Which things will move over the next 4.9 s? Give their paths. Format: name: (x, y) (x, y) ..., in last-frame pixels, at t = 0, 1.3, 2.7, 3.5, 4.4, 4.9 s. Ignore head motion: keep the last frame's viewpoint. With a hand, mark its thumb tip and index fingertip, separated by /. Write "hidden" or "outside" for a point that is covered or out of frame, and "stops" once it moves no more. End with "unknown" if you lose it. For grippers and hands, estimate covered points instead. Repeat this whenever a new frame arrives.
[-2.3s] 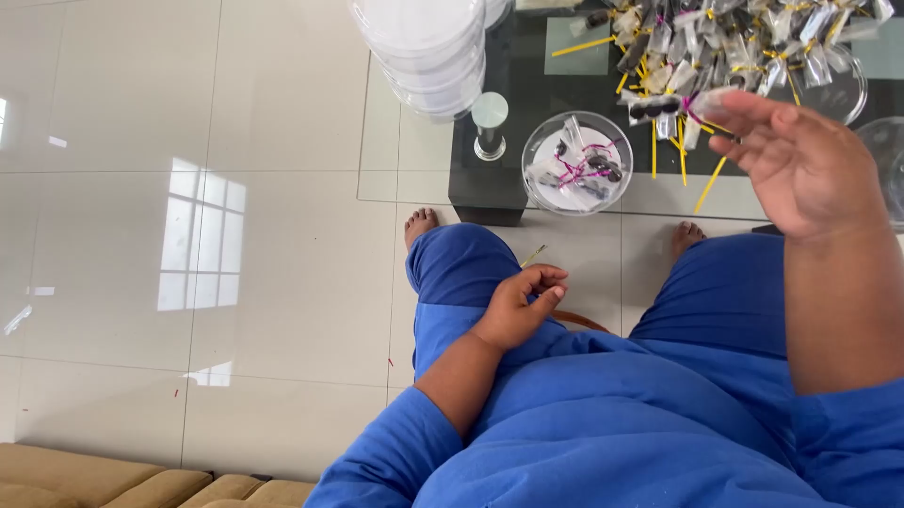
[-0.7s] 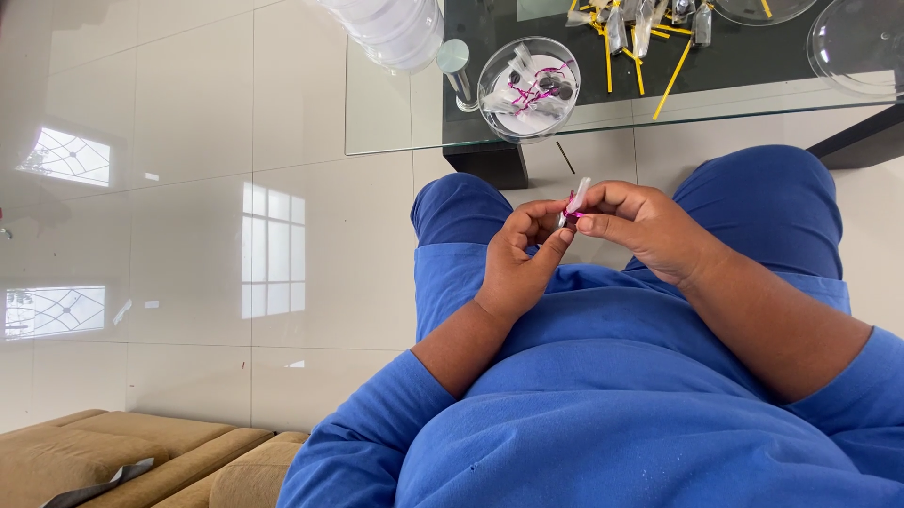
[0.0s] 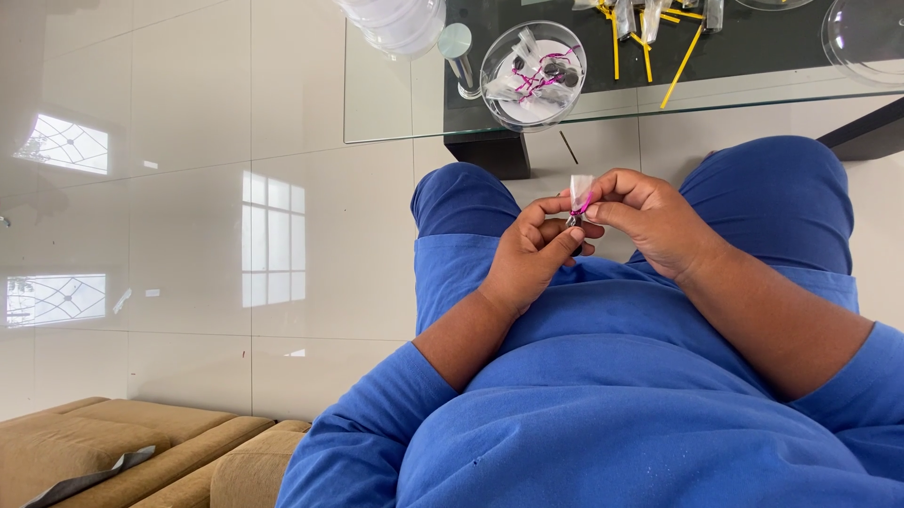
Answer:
left hand: (583, 232)/(579, 203) (571, 227)/(570, 218) (553, 215)/(562, 207) (569, 226)/(576, 202) (575, 224)/(591, 205) (577, 224)/(584, 207)
right hand: (580, 212)/(580, 199) (582, 215)/(586, 203) (583, 214)/(582, 200) (577, 215)/(591, 219) (598, 212)/(606, 213) (590, 212)/(599, 210)

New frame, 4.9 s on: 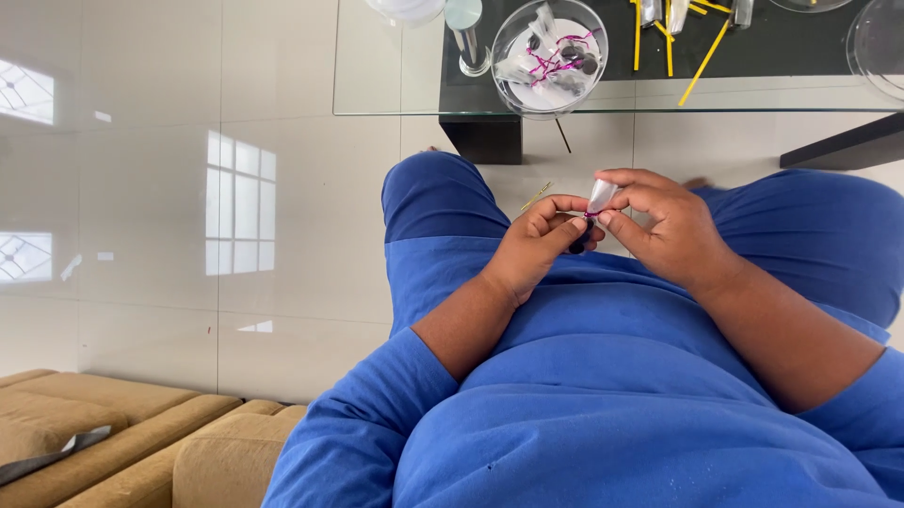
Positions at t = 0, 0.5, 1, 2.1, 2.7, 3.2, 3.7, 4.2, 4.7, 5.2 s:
clear packet of dark pieces with magenta twist tie: (590, 216) (578, 206) (580, 218) (573, 209) (582, 225) (580, 210) (563, 198) (589, 211) (570, 235) (589, 218)
left hand: (581, 223)/(590, 205) (570, 208)/(582, 206) (572, 218)/(583, 215) (567, 200)/(574, 211) (574, 217)/(589, 186) (578, 216)/(580, 202) (558, 206)/(561, 194) (582, 224)/(587, 202) (563, 207)/(569, 208) (594, 218)/(586, 216)
right hand: (599, 212)/(607, 211) (592, 204)/(594, 203) (589, 207)/(596, 205) (595, 214)/(594, 213) (592, 225)/(593, 219) (600, 217)/(601, 219) (613, 206)/(612, 202) (600, 209)/(606, 210) (577, 225)/(584, 229) (599, 211)/(604, 218)

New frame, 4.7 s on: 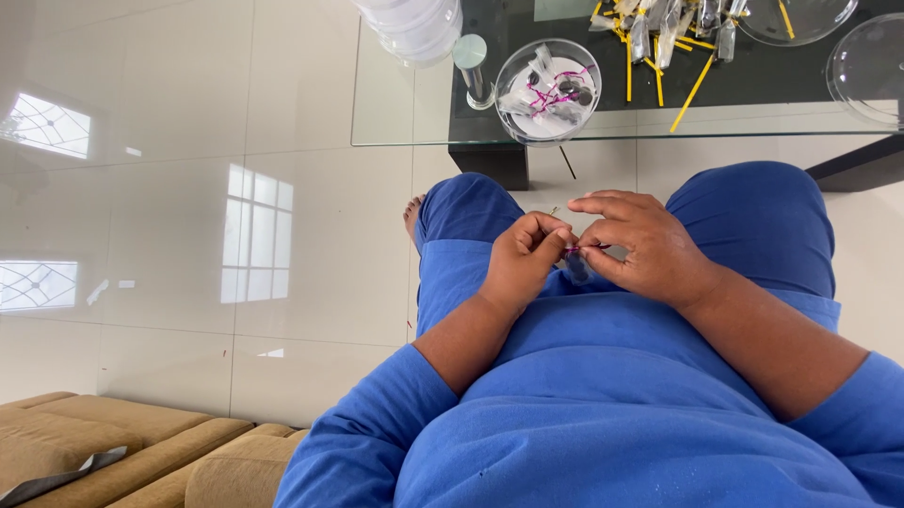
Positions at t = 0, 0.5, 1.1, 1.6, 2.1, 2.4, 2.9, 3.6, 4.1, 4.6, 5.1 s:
clear packet of dark pieces with magenta twist tie: (572, 254) (591, 239) (596, 233) (591, 235) (592, 251) (593, 232) (581, 240) (559, 227) (573, 141) (569, 92) (571, 80)
left hand: (565, 228)/(571, 228) (595, 238)/(587, 237) (593, 237)/(591, 226) (583, 233)/(590, 233) (604, 255)/(604, 212) (601, 259)/(610, 271) (576, 224)/(589, 215) (551, 224)/(551, 220) (505, 222)/(493, 195) (514, 231)/(507, 212) (507, 227)/(503, 214)
right hand: (578, 245)/(585, 248) (600, 231)/(604, 238) (606, 235)/(606, 239) (601, 235)/(602, 241) (593, 247)/(601, 245) (599, 232)/(603, 230) (591, 246)/(592, 243) (566, 252)/(572, 236) (582, 154)/(592, 158) (592, 88)/(594, 88) (580, 101)/(583, 87)

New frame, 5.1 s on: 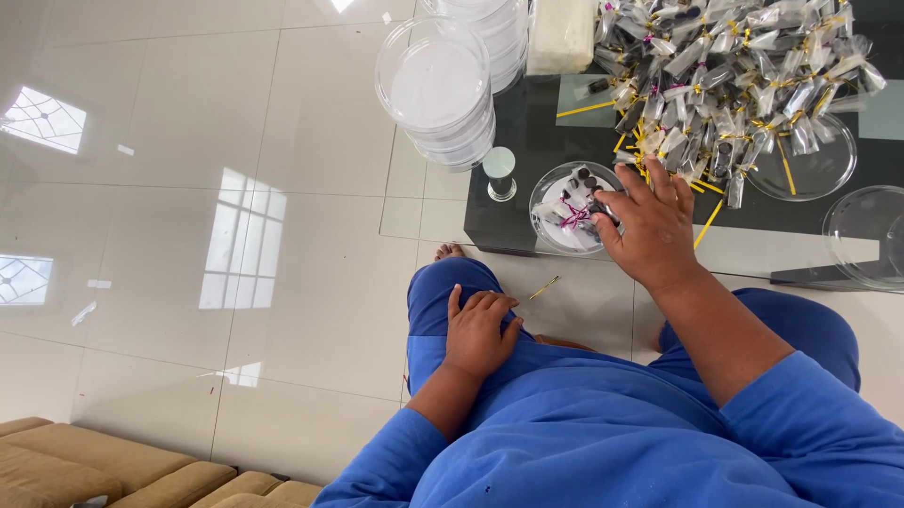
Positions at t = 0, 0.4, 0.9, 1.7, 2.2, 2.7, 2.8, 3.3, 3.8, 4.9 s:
left hand: (520, 320)/(516, 305) (520, 314)/(516, 302) (523, 311)/(519, 300) (520, 312)/(518, 300) (517, 315)/(513, 302) (518, 315)/(515, 302) (518, 315)/(515, 302) (518, 315)/(515, 302) (522, 307)/(511, 274) (591, 263)/(587, 205)
right hand: (598, 215)/(600, 201) (597, 216)/(603, 205) (597, 214)/(601, 196) (571, 220)/(553, 206) (599, 216)/(589, 206) (577, 226)/(576, 205) (593, 221)/(591, 197) (603, 226)/(601, 204) (601, 222)/(607, 205) (599, 222)/(608, 209)

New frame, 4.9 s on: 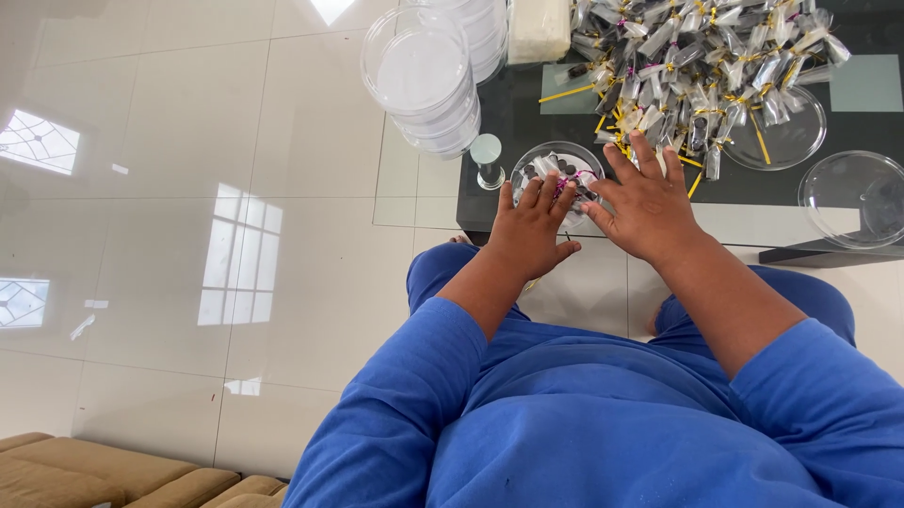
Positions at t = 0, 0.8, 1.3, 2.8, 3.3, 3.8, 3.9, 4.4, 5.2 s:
clear packet of dark pieces with magenta twist tie: hidden hidden hidden (654, 141) (610, 208) (599, 235) (598, 232) (590, 249) (585, 269)
left hand: (580, 243)/(573, 187) (579, 248)/(571, 181) (581, 251)/(570, 186) (575, 248)/(572, 182) (603, 237)/(600, 204) (599, 243)/(595, 233) (595, 244)/(593, 233) (589, 259)/(594, 243) (575, 273)/(594, 267)
right hand: (585, 203)/(594, 191) (585, 213)/(587, 205) (605, 195)/(605, 183) (717, 140)/(677, 128) (673, 206)/(630, 199) (597, 249)/(598, 223) (599, 237)/(599, 231) (595, 240)/(593, 243) (594, 267)/(590, 270)

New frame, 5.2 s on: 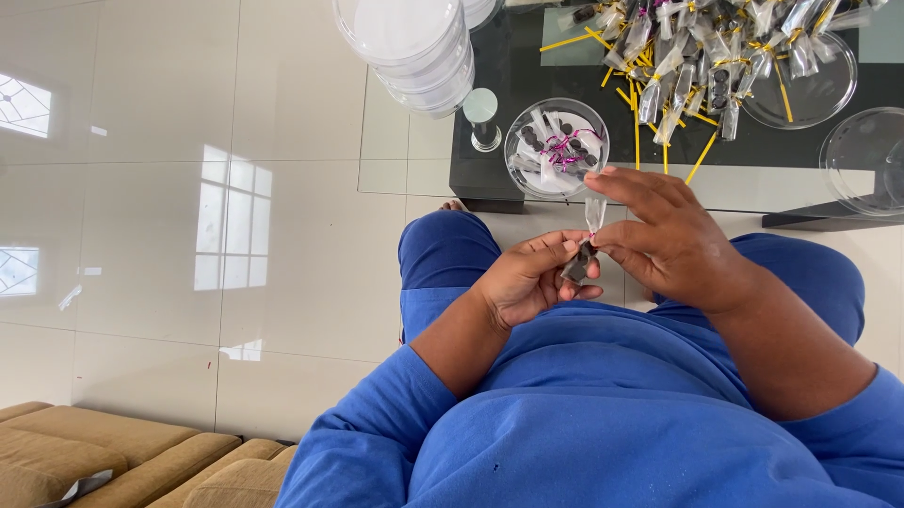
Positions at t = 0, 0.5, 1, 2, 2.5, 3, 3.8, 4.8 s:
clear packet of dark pieces with magenta twist tie: (588, 241) (601, 237) (611, 260) (588, 252) (597, 245) (590, 244) (594, 256) (584, 259)
left hand: (576, 246)/(597, 238) (589, 253)/(595, 226) (592, 257)/(608, 236) (580, 266)/(586, 227) (555, 243)/(576, 217) (580, 258)/(585, 236) (579, 248)/(582, 207) (586, 260)/(582, 220)
right hand: (598, 240)/(593, 243) (620, 220)/(598, 238) (611, 234)/(597, 254) (591, 253)/(595, 251) (605, 241)/(608, 242) (600, 248)/(602, 246) (604, 254)/(607, 259) (598, 257)/(600, 259)

